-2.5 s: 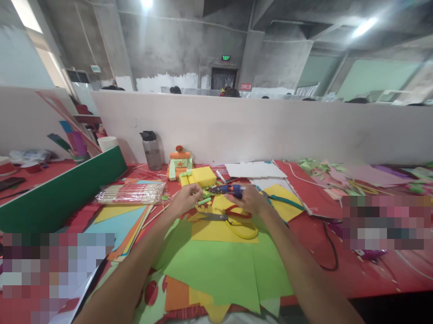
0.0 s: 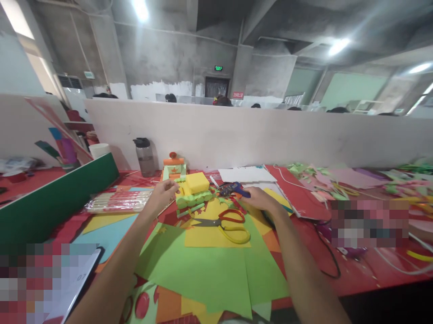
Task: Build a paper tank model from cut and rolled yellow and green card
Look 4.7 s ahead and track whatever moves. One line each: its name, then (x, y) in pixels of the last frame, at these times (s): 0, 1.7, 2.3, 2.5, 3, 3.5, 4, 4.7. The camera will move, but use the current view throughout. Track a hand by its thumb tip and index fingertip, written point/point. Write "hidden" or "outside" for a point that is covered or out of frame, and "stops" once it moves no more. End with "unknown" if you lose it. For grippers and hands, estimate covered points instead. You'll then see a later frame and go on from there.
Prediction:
blue hot glue gun: (235, 189) (235, 208) stops
yellow and green paper tank: (194, 189) (189, 192) (190, 189) (191, 188) (198, 189) (206, 185) (204, 188) (202, 190)
right hand: (239, 198)/(241, 199) (208, 190)/(205, 180) (213, 196)/(205, 175) (213, 196)/(207, 175) (214, 193)/(215, 175) (221, 191)/(224, 171) (219, 194)/(219, 171) (217, 197)/(214, 174)

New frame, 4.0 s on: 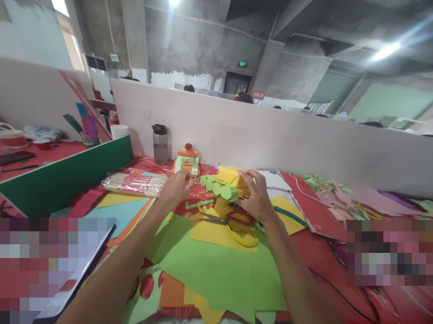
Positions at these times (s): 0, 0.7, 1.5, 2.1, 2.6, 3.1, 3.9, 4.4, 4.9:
left hand: (192, 180)/(191, 182) (194, 184)/(192, 185) (195, 177)/(194, 182) (207, 181)/(210, 175) (204, 178)/(209, 178) (209, 188)/(211, 181) (207, 183)/(208, 184) (201, 173)/(201, 179) (210, 184)/(209, 180)
right hand: (232, 193)/(239, 169) (230, 195)/(232, 172) (229, 195)/(237, 170) (238, 198)/(247, 169) stops

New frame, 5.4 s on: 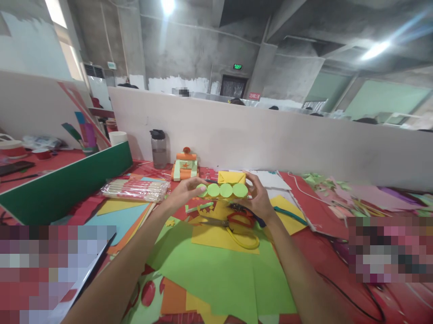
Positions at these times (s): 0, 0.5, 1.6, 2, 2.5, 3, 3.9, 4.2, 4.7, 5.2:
yellow and green paper tank: (225, 186) (233, 178) (227, 181) (227, 181) (228, 181) (228, 181) (224, 183) (221, 183) (210, 188) (207, 185)
small yellow paper cutout: (209, 178) (212, 174) (206, 180) (207, 179) (207, 178) (207, 179) (204, 181) (200, 181) hidden hidden
small yellow paper cutout: (170, 222) (170, 222) (170, 222) (173, 222) (173, 219) (173, 219) (189, 207) (192, 204) hidden hidden
left hand: (208, 188)/(208, 186) (195, 190)/(195, 187) (165, 228)/(168, 220) (165, 227)/(166, 221) (167, 225)/(167, 220) (165, 220)/(167, 220) (188, 208)/(184, 209) (192, 202)/(188, 204) (189, 181)/(185, 185) (189, 178)/(184, 181)
right hand: (237, 202)/(243, 173) (243, 191)/(254, 169) (237, 195)/(247, 170) (238, 195)/(248, 170) (238, 195)/(248, 170) (238, 195)/(248, 170) (234, 196)/(244, 171) (231, 196)/(241, 172) (217, 200)/(227, 174) (213, 196)/(221, 174)

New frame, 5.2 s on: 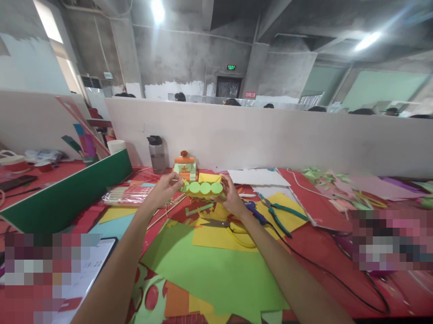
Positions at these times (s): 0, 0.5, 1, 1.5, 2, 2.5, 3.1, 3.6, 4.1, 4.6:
yellow and green paper tank: (204, 187) (204, 188) (204, 188) (203, 186) (200, 180) stops
left hand: (186, 181)/(182, 185) (186, 180)/(183, 184) (190, 181)/(187, 185) (189, 183)/(187, 187) (188, 183)/(188, 186) (203, 198)/(203, 201) (207, 199)/(205, 201) (211, 202)/(210, 201) (215, 198)/(215, 197) (214, 198)/(212, 198)
right hand: (211, 197)/(218, 175) (210, 197)/(218, 172) (210, 197)/(218, 172) (215, 190)/(220, 172) (216, 190)/(220, 172) (211, 198)/(209, 195) (210, 200)/(211, 203) (212, 197)/(211, 200) stops

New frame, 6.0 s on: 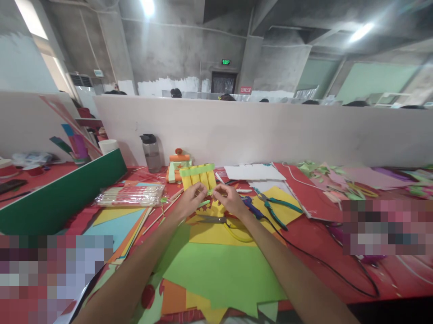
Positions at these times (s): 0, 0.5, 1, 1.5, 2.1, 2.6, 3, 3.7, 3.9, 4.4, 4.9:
blue hot glue gun: (249, 203) (249, 203) (247, 203) (245, 202) (246, 195) (248, 168) (242, 175) (230, 188) stops
right hand: (213, 192)/(213, 196) (212, 194)/(213, 198) (223, 185)/(224, 189) (246, 208)/(260, 209) (250, 203)/(256, 205) (251, 180)/(247, 174) (239, 184)/(242, 192) (227, 192)/(228, 193) (227, 192)/(232, 193) stops

